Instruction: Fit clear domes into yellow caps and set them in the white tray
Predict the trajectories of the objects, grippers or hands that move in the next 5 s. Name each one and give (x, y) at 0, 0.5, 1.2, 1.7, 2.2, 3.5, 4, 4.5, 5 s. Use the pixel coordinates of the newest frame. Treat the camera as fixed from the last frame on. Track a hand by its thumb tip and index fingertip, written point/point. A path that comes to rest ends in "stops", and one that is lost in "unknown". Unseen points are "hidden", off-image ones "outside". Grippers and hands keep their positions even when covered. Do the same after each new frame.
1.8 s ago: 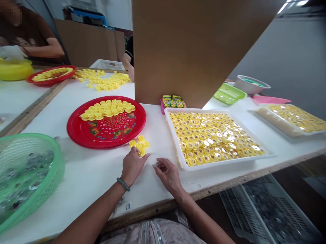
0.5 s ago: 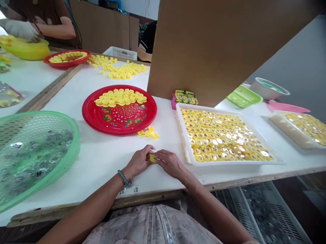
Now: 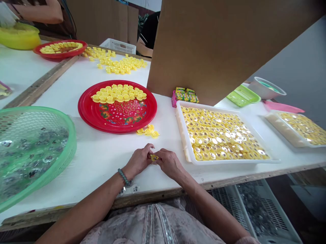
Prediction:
yellow cap: (153, 157) (154, 159) (155, 159) (168, 160) (246, 153) hidden hidden hidden hidden
clear dome: (154, 157) (154, 158) (156, 158) (168, 160) (248, 153) hidden hidden hidden hidden
clear dome: hidden hidden hidden hidden hidden hidden (140, 175) (153, 153) (154, 154)
left hand: (155, 160)/(156, 150) (153, 160)/(156, 149) (157, 157)/(154, 152) (159, 157)/(154, 149) (154, 154)/(150, 152) (139, 143)/(139, 144) (142, 145)/(141, 145) (153, 154)/(152, 150) (153, 152)/(152, 152)
right hand: (158, 159)/(154, 158) (156, 160)/(154, 158) (158, 160)/(155, 158) (165, 165)/(166, 157) (247, 152)/(250, 152) (145, 157)/(143, 150) (141, 173)/(139, 175) (157, 154)/(153, 151) (158, 152)/(157, 155)

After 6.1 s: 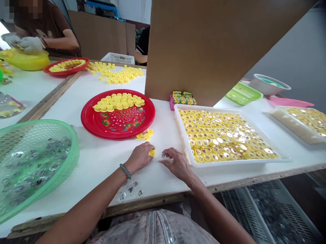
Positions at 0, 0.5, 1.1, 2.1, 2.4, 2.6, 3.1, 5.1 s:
yellow cap: (152, 153) (155, 158) (154, 159) (230, 145) (235, 148) (232, 147) (235, 144) (230, 143)
clear dome: (164, 156) (157, 157) (154, 158) (236, 143) (239, 147) (236, 146) (240, 143) (236, 142)
right hand: (162, 161)/(162, 156) (158, 161)/(155, 157) (157, 161)/(155, 159) (231, 145)/(233, 140) (237, 150)/(239, 146) (237, 151)/(239, 144) (238, 145)/(237, 141) (233, 145)/(235, 141)

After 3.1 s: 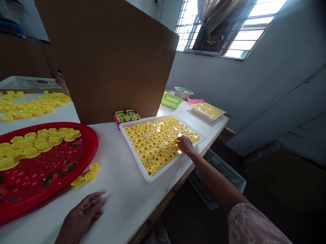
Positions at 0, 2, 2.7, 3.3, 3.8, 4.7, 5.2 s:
yellow cap: (77, 182) (77, 182) (77, 182) (78, 183) (71, 201) (80, 217) (80, 217)
clear dome: outside outside outside outside outside (105, 213) (97, 202)
yellow cap: (90, 176) (90, 176) (90, 176) (90, 183) (83, 198) (82, 190) (82, 190)
left hand: (105, 200)/(102, 194) (103, 198)/(101, 193) (72, 195)/(78, 181) (71, 196)/(73, 184) (67, 207)/(66, 191) (79, 210)/(89, 195) (88, 210)/(91, 203)
right hand: (177, 142)/(176, 140) (174, 144)/(175, 140) (101, 182)/(97, 174) (89, 189)/(89, 174) (81, 205)/(73, 197) (100, 218)/(98, 222) (92, 207)/(90, 207)

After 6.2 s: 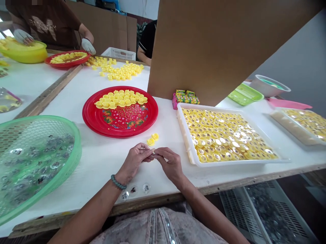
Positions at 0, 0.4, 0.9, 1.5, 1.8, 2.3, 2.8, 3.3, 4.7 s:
clear dome: (153, 153) (154, 153) (154, 152) (155, 154) (155, 152) (155, 153) (156, 155) (156, 155) (159, 158)
left hand: (152, 150)/(150, 150) (154, 154)/(152, 149) (154, 153)/(152, 151) (155, 156)/(154, 153) (156, 155)/(154, 150) (156, 156)/(155, 150) (155, 155)/(152, 148) (155, 156)/(155, 153) (154, 162)/(158, 152)
right hand: (155, 156)/(153, 152) (154, 157)/(155, 152) (158, 153)/(158, 153) (156, 160)/(154, 150) (155, 160)/(153, 150) (156, 159)/(155, 155) (160, 155)/(158, 154) (158, 157)/(157, 149) (163, 161)/(158, 155)

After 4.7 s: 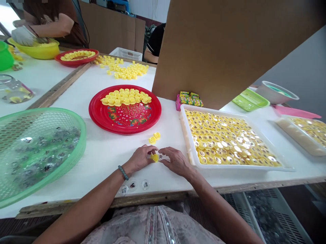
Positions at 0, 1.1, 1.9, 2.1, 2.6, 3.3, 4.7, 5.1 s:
yellow cap: (155, 157) (154, 156) (158, 158) (159, 158) (160, 159) (248, 151) hidden hidden
clear dome: (160, 157) (155, 155) (159, 157) (160, 157) (160, 158) (250, 151) hidden hidden
clear dome: (145, 184) (145, 184) (145, 184) (145, 184) (145, 184) hidden (146, 178) (160, 155)
left hand: (155, 160)/(159, 151) (155, 159)/(159, 147) (156, 157)/(158, 148) (160, 157)/(159, 151) (160, 157)/(157, 151) (159, 156)/(155, 152) (148, 145)/(147, 144) (159, 154)/(160, 153)
right hand: (163, 160)/(158, 153) (157, 159)/(153, 156) (161, 162)/(158, 158) (163, 162)/(158, 160) (160, 163)/(160, 160) (249, 152)/(250, 150) (149, 183)/(146, 186) (162, 153)/(162, 151)

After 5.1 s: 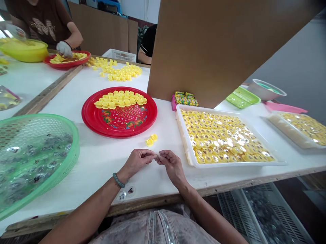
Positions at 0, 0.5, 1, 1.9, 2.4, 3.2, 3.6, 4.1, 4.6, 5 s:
yellow cap: (150, 142) (150, 142) (150, 142) (150, 140) (152, 153) (153, 156) (155, 155) (156, 156) (155, 157) (177, 157)
clear dome: (157, 157) (154, 153) (154, 156) (163, 154) (157, 155) (153, 155) (156, 155) (156, 155) (156, 156) (178, 157)
left hand: (156, 156)/(158, 155) (154, 155)/(155, 152) (153, 154)/(152, 154) (155, 145)/(150, 139) (154, 157)/(156, 151) (152, 157)/(156, 149) (157, 153)/(156, 150) (159, 152)/(155, 150) (159, 152)/(156, 150) (156, 150)/(154, 147)
right hand: (160, 156)/(159, 153) (157, 153)/(156, 152) (154, 158)/(153, 151) (160, 155)/(161, 147) (158, 159)/(156, 151) (158, 160)/(151, 156) (159, 158)/(153, 156) (159, 158)/(154, 156) (159, 161)/(157, 158) (184, 163)/(183, 159)

